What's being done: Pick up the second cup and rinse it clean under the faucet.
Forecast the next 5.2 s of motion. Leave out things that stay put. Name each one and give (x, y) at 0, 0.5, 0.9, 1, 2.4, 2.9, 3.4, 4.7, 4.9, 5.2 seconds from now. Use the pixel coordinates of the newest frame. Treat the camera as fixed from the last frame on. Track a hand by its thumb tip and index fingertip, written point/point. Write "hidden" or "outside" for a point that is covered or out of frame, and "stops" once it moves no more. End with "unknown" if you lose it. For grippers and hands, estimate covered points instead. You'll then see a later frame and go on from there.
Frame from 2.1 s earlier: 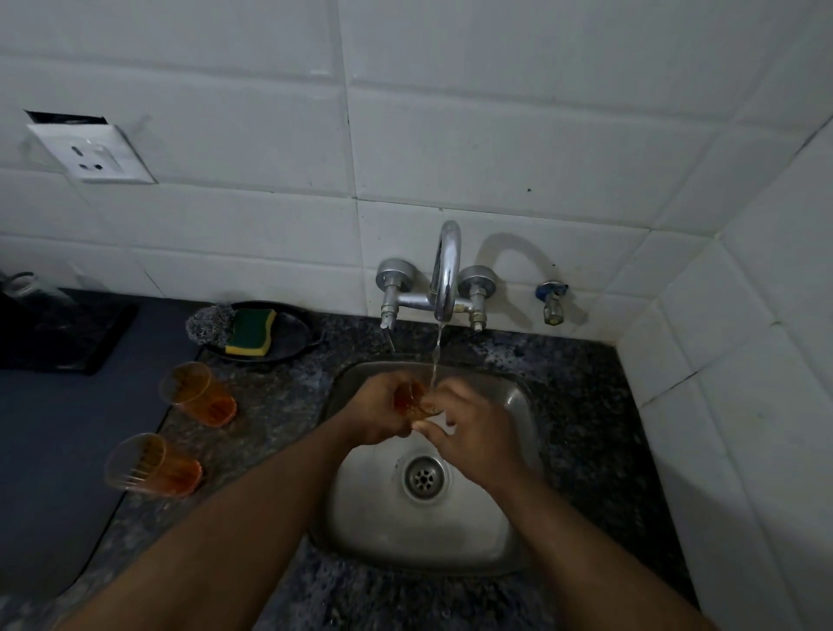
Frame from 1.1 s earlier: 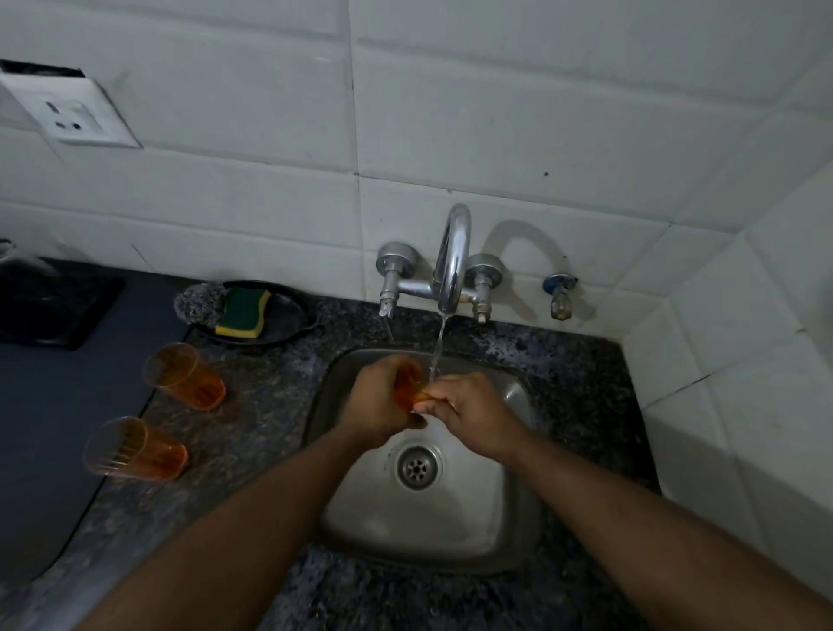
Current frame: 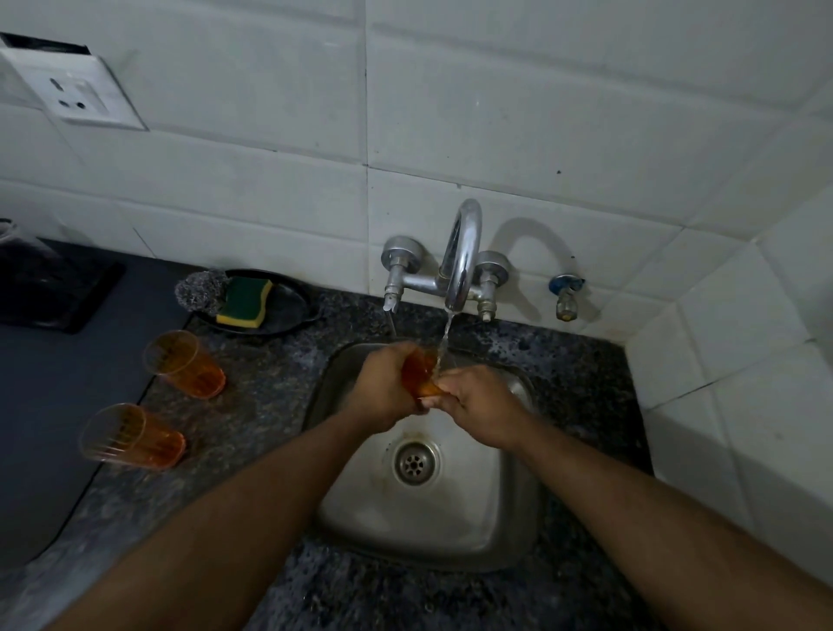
clear drinking cup: (420, 375) (422, 401) (421, 402) (421, 391) (418, 394) (431, 408) (433, 421) (410, 405) (411, 387) (418, 377)
left hand: (433, 406)/(430, 363) (410, 435)/(428, 397) (405, 441)/(427, 402) (421, 420)/(429, 376) (408, 435)/(431, 398) (410, 438)/(430, 399) (407, 388)/(431, 399) (411, 375)/(412, 409) (407, 350)/(417, 369) (412, 348)/(423, 364)
right hand: (424, 403)/(433, 411) (429, 422)/(432, 422) (427, 423)/(432, 421) (421, 414)/(429, 419) (436, 408)/(415, 404) (418, 426)/(442, 374) (429, 395)/(419, 406) (410, 421)/(435, 421) (401, 410)/(407, 414) (407, 399)/(406, 406)

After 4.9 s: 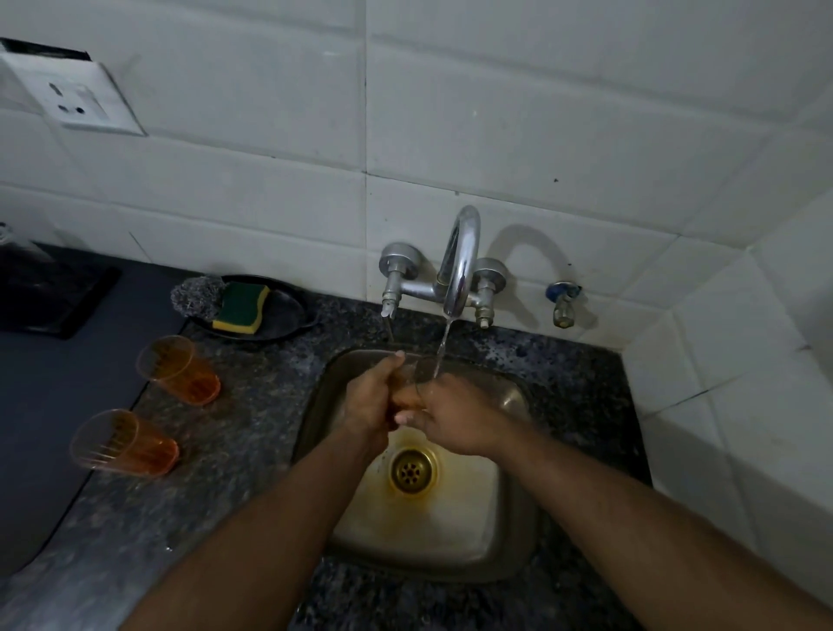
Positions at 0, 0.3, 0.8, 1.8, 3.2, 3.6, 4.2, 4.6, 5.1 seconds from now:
clear drinking cup: (409, 393) (416, 384) (411, 404) (408, 402) (413, 414) (413, 413) (429, 405) (436, 399) (413, 404)
left hand: (405, 356)/(415, 376) (409, 354)/(420, 370) (418, 378)/(428, 398) (405, 368)/(419, 389) (406, 368)/(424, 418) (413, 380)/(426, 417) (423, 393)/(448, 407) (425, 368)/(446, 371) (404, 384)/(427, 389)
right hand: (398, 416)/(404, 421) (404, 406)/(404, 413) (411, 428)/(421, 426) (405, 418)/(424, 420) (427, 421)/(449, 421) (426, 421)/(437, 416) (405, 434)/(424, 385) (420, 433)/(420, 388) (415, 375)/(395, 382)

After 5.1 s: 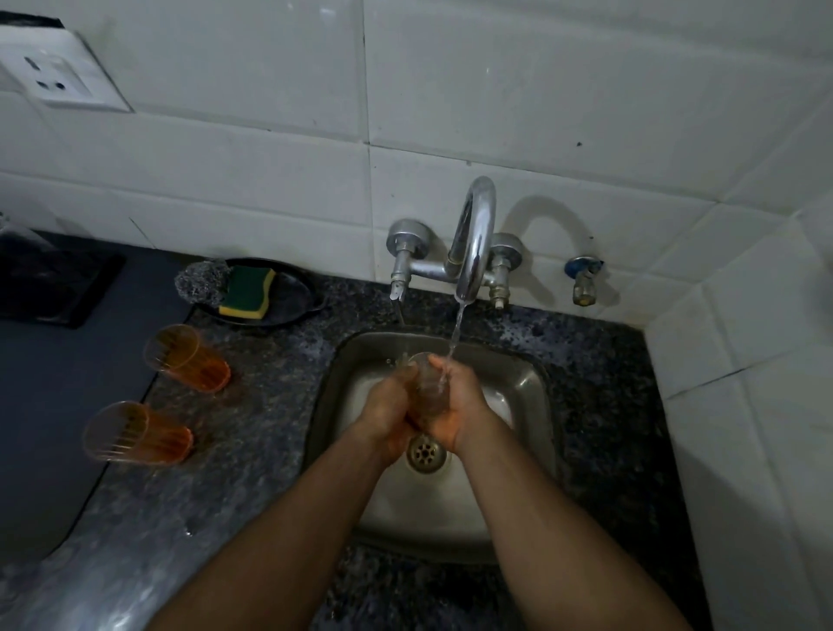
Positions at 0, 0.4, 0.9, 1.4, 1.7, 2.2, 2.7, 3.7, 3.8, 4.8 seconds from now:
clear drinking cup: (427, 389) (420, 393) (443, 390) (434, 384) (431, 372) (420, 374) (438, 379) (427, 387) (418, 382) (437, 365)
left hand: (417, 370)/(440, 374) (417, 356)/(439, 371) (441, 348)/(468, 375) (439, 337)/(458, 361) (431, 330)/(459, 351) (415, 342)/(447, 354) (427, 351)/(460, 367) (424, 345)/(454, 369) (423, 349)/(443, 364) (431, 357)/(450, 376)
right hand: (428, 359)/(407, 366) (420, 360)/(428, 347) (453, 342)/(438, 344) (446, 343)/(435, 328) (434, 354)/(431, 332) (419, 369)/(428, 342) (454, 356)/(445, 351) (439, 374)/(448, 367) (427, 386)/(431, 381) (422, 382)/(462, 322)

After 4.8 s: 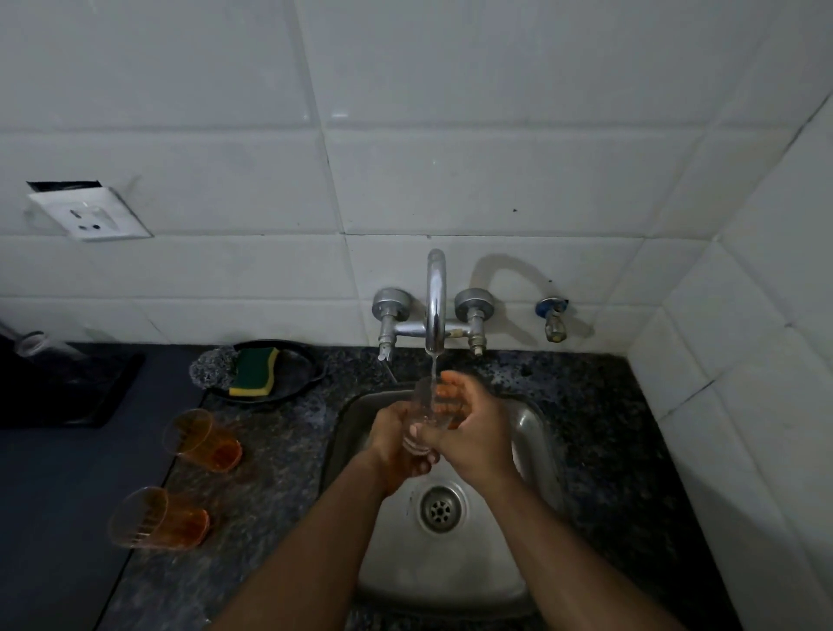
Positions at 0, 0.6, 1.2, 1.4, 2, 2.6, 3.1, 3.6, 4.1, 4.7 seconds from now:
clear drinking cup: (426, 415) (426, 407) (450, 465) (446, 463) (435, 456) (432, 457) (407, 459) (405, 469) (404, 469) (377, 490)
left hand: (421, 408)/(441, 424) (391, 369)/(376, 366) (446, 417)/(453, 427) (429, 409)/(453, 438) (420, 460)/(447, 462) (391, 487)/(371, 475) (353, 535)/(339, 480) (353, 537)/(335, 470) (357, 533)/(334, 465) (311, 552)/(307, 557)
right hand: (411, 432)/(441, 372) (411, 437)/(428, 379) (431, 474)/(442, 418) (431, 473)/(438, 436) (424, 476)/(436, 447) (421, 482)/(429, 443) (397, 487)/(404, 451) (393, 495)/(400, 457) (393, 493)/(400, 454) (362, 524)/(367, 480)

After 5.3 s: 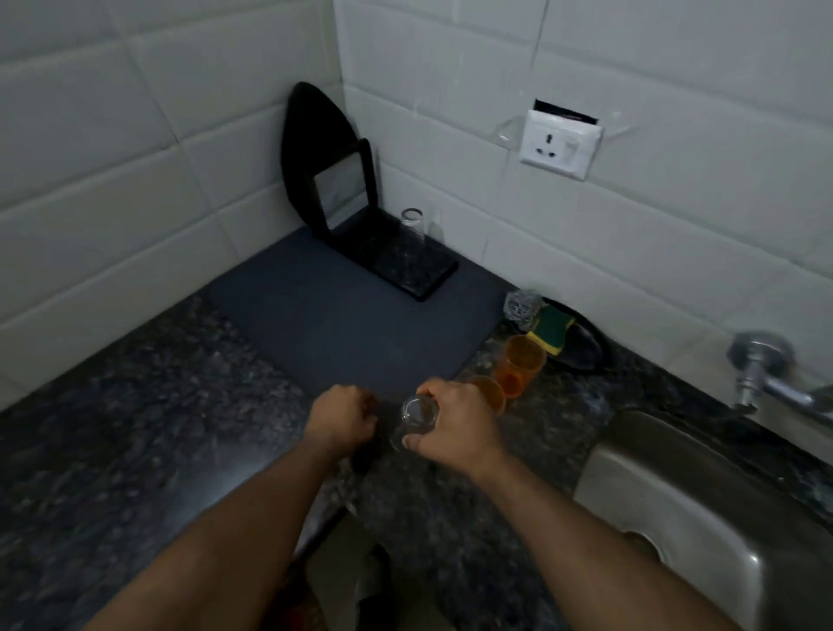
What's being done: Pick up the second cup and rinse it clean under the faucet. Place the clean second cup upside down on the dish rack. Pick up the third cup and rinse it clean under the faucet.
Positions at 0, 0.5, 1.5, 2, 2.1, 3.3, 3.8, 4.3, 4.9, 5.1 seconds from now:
clear drinking cup: (414, 422) (401, 285) (392, 246) stops
clear drinking cup: (487, 396) (487, 396) (487, 396) (487, 396) (487, 396) (508, 433) (715, 511) (791, 503) (787, 500) (774, 482)
left hand: (370, 419)/(369, 413) (363, 320)/(350, 293) (360, 314)/(347, 277) (367, 316)/(356, 305) (387, 333)/(376, 329) (481, 482)/(454, 427) (662, 508)/(640, 503) (767, 434)/(734, 411) (742, 457)/(737, 455) (771, 532)/(803, 482)
right hand: (404, 438)/(420, 403) (383, 288)/(395, 270) (376, 248)/(383, 232) (387, 272)/(398, 246) (398, 286)/(411, 260) (487, 452)/(516, 417) (720, 553)/(756, 525) (793, 511)/outside (795, 512)/outside (788, 503)/(831, 480)

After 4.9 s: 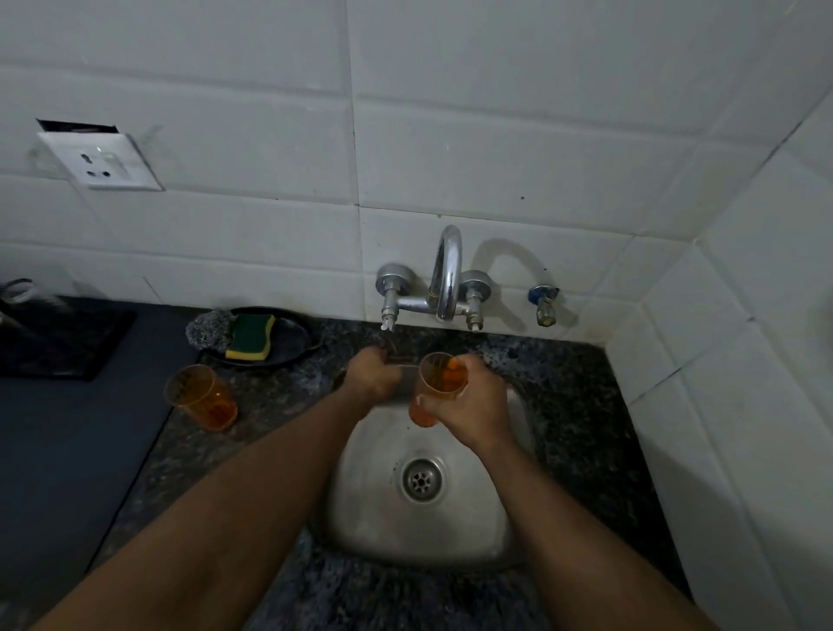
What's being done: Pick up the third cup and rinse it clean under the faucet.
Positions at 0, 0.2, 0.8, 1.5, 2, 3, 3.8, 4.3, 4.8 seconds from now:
clear drinking cup: (436, 388) (431, 377) (416, 378) (412, 381) (418, 402) (418, 406) (419, 399) (428, 404) (411, 445)
left hand: (398, 374)/(398, 373) (423, 423)/(434, 370) (419, 412)/(421, 379) (424, 412)/(419, 378) (414, 438)/(422, 397) (413, 442)/(425, 402) (425, 435)/(425, 386) (421, 442)/(424, 403) (416, 467)/(411, 463)
right hand: (418, 402)/(444, 368) (412, 398)/(432, 363) (419, 405)/(414, 401) (417, 409)/(415, 408) (428, 418)/(422, 416) (430, 426)/(427, 423) (424, 421)/(436, 426) (429, 434)/(423, 416) (430, 453)/(433, 435)

